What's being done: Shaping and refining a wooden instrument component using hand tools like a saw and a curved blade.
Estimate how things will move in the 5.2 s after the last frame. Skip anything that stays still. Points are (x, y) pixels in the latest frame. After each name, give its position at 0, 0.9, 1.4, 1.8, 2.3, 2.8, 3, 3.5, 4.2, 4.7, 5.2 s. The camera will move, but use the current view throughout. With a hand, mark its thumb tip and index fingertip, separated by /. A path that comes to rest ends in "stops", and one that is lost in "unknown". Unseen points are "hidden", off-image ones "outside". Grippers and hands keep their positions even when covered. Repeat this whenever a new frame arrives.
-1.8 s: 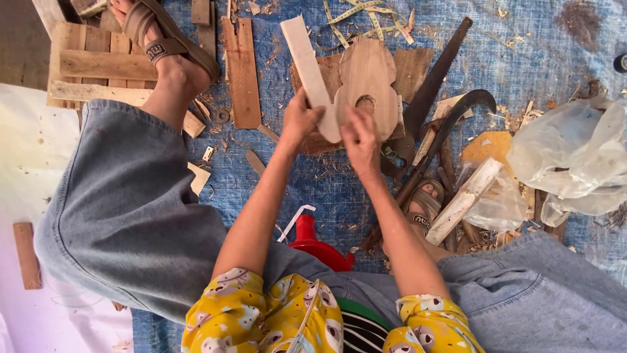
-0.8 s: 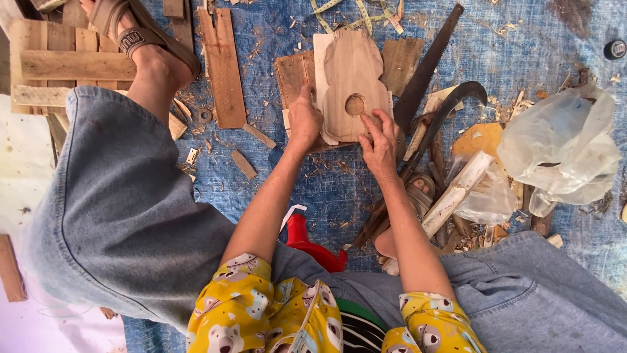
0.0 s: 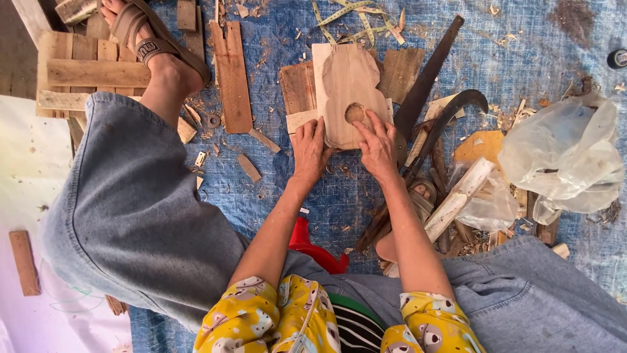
small tapered wooden strip: (249, 168) (249, 168) (249, 168) (249, 168) (249, 168) (249, 168) (249, 168) (246, 166) (317, 122) stops
left hand: (334, 151)/(322, 117) (330, 150)/(320, 108) (329, 149)/(320, 108) (329, 150)/(321, 108) (329, 149)/(321, 108) (328, 150)/(320, 109) (327, 148)/(321, 108) (258, 169)/(229, 167) (310, 134)/(310, 121) (316, 129)/(318, 114) (320, 126)/(322, 112)
right hand: (360, 143)/(352, 121) (345, 152)/(349, 123) (344, 149)/(349, 122) stops

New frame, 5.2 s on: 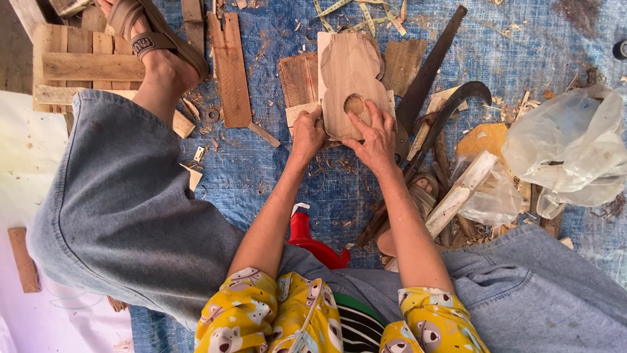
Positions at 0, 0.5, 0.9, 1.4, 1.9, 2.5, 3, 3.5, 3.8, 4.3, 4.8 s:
right hand: (343, 141)/(349, 113) (343, 142)/(348, 114) (343, 143)/(348, 115) (344, 142)/(348, 114) (342, 143)/(347, 115) (355, 127)/(357, 112) (355, 131)/(380, 103) (353, 131)/(379, 104) (353, 131)/(377, 104) (355, 130)/(379, 103) (355, 129)/(381, 100)

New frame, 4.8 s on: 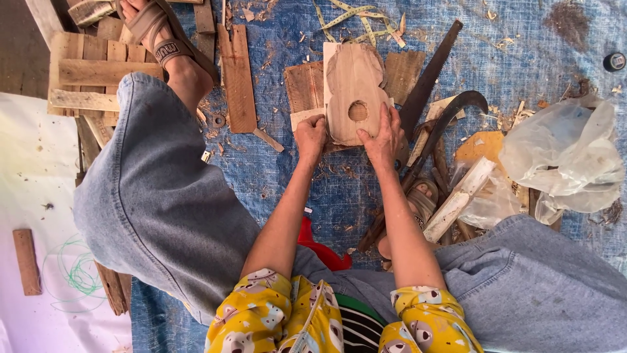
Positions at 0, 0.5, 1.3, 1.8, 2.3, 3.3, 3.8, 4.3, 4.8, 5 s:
small tapered wooden strip: hidden hidden (320, 109) (319, 63) (319, 74) hidden hidden hidden hidden hidden
left hand: (326, 121)/(327, 117) (325, 122)/(326, 116) (326, 108)/(321, 99) (319, 72)/(313, 62) (320, 87)/(326, 86) (327, 111)/(327, 114) (330, 117)/(324, 114) stops

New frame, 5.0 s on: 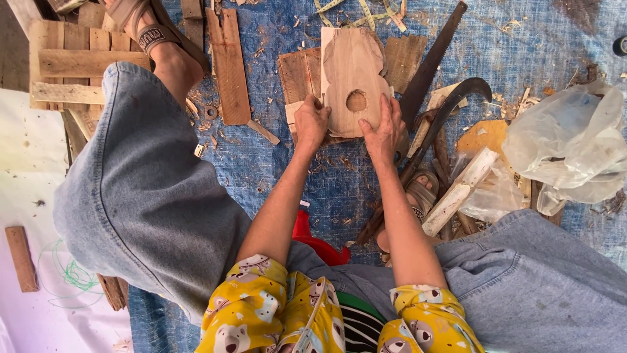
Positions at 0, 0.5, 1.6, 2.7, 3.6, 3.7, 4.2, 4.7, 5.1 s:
guitar-shaped wooden panel with hole: (355, 82) (354, 83) (357, 84) (362, 73) (429, 62) (429, 66) (424, 78) stops
pale wooden backing board: (325, 76) (325, 76) (324, 77) (333, 51) (417, 30) (418, 31) (413, 47) stops
small tapered wooden strip: hidden hidden (311, 108) (317, 107) (336, 83) (333, 79) (337, 72) (314, 81) (305, 87)
curved billhook blade: (427, 139) (427, 139) (427, 139) (427, 139) (427, 139) (427, 139) (420, 150) (442, 131) (537, 25)
left hand: (329, 109)/(321, 108) (318, 113)/(322, 110) (319, 119)/(311, 110) (321, 106)/(313, 103) (325, 90)/(321, 82) (327, 91)/(324, 83) (332, 82)/(331, 79) (315, 91)/(317, 86) (308, 98)/(308, 94)
right hand: (360, 121)/(383, 94) (359, 123)/(382, 96) (361, 122)/(392, 102) (365, 111)/(366, 111) (418, 96)/(419, 102) (415, 104)/(422, 107) (403, 158)/(426, 155) (436, 126)/(438, 136) (518, 26)/(528, 19)

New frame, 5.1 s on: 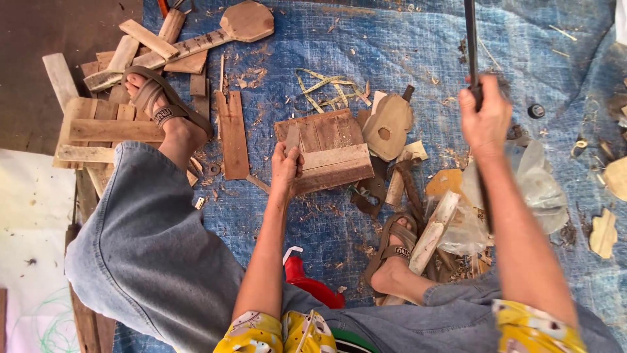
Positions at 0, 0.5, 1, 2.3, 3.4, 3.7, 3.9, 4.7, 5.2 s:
small tapered wooden strip: (292, 139) (301, 138) (317, 131) (327, 118) (328, 112) (325, 122) (328, 124) (341, 132) (341, 118)
curved billhook blade: (475, 83) (540, 117) (405, 160) (357, 151) (358, 147) (354, 150) (360, 148) (361, 161) (362, 154)
left hand: (295, 148)/(295, 144) (299, 148)/(303, 145) (314, 138)/(312, 132) (328, 135)/(327, 127) (329, 131)/(328, 126) (323, 130)/(322, 126) (322, 129)/(321, 125) (343, 128)/(340, 134) (346, 124)/(345, 126)
right hand: (458, 86)/(465, 80) (551, 148)/(559, 121) (412, 185)/(416, 172) (368, 168)/(365, 146) (369, 164)/(366, 140) (365, 166)/(361, 144) (371, 163)/(369, 141) (372, 180)/(369, 160) (373, 170)/(371, 150)

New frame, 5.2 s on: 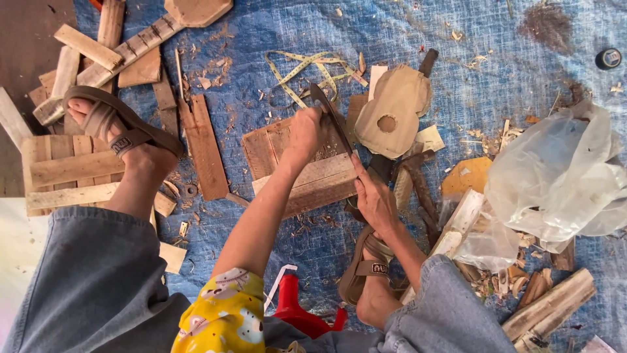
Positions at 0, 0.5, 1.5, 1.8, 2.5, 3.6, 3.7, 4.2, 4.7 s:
curved billhook blade: (350, 151) (350, 145) (348, 141) (349, 145) (347, 141) (350, 144) (350, 142) (352, 141) (353, 138)
left hand: (327, 118)/(327, 119) (324, 124)/(323, 121) (321, 121)/(319, 125) (321, 123)/(319, 127) (319, 124)/(317, 127) (318, 127)/(315, 130) stops
right hand: (358, 179)/(353, 155) (357, 175)/(350, 149) (358, 173)/(352, 148) (360, 173)/(353, 148) (357, 173)/(349, 146) (358, 174)/(353, 147) (361, 171)/(355, 146) (361, 170)/(355, 146) (361, 168)/(358, 141)

